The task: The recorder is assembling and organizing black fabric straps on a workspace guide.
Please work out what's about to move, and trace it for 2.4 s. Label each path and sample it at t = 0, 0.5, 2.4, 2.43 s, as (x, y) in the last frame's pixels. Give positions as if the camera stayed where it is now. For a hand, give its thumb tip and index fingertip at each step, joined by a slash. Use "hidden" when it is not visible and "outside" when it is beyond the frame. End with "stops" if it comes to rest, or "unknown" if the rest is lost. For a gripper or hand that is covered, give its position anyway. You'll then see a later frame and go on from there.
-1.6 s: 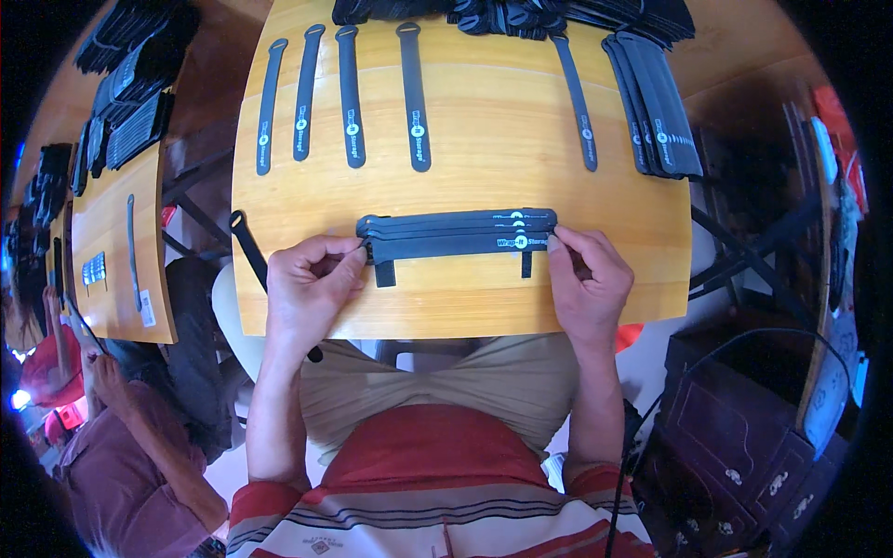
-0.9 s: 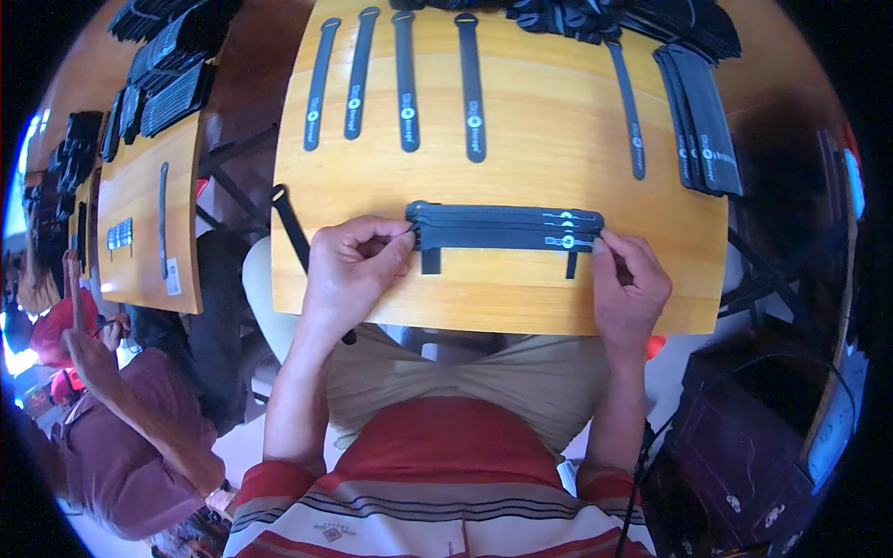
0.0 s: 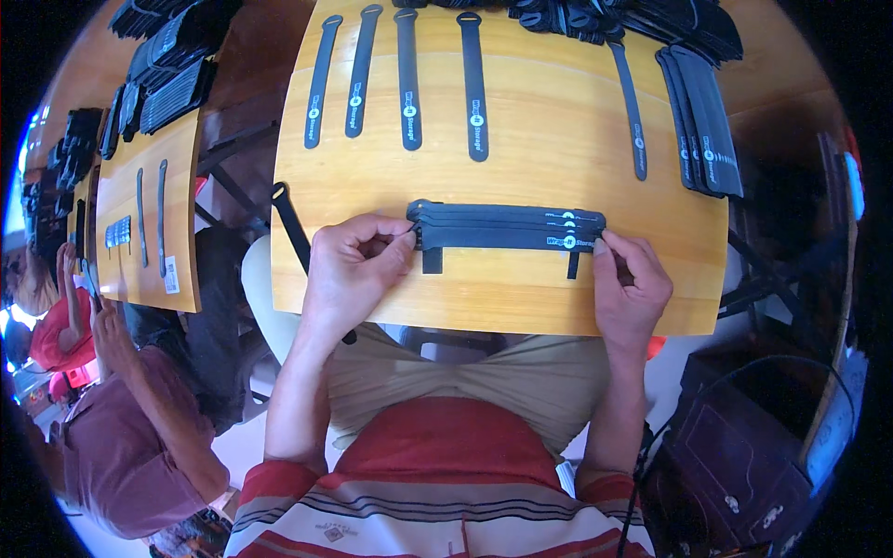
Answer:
right hand: (602, 245)/(605, 235) (598, 245)/(603, 238) (507, 269)/(518, 236) (497, 269)/(510, 236)

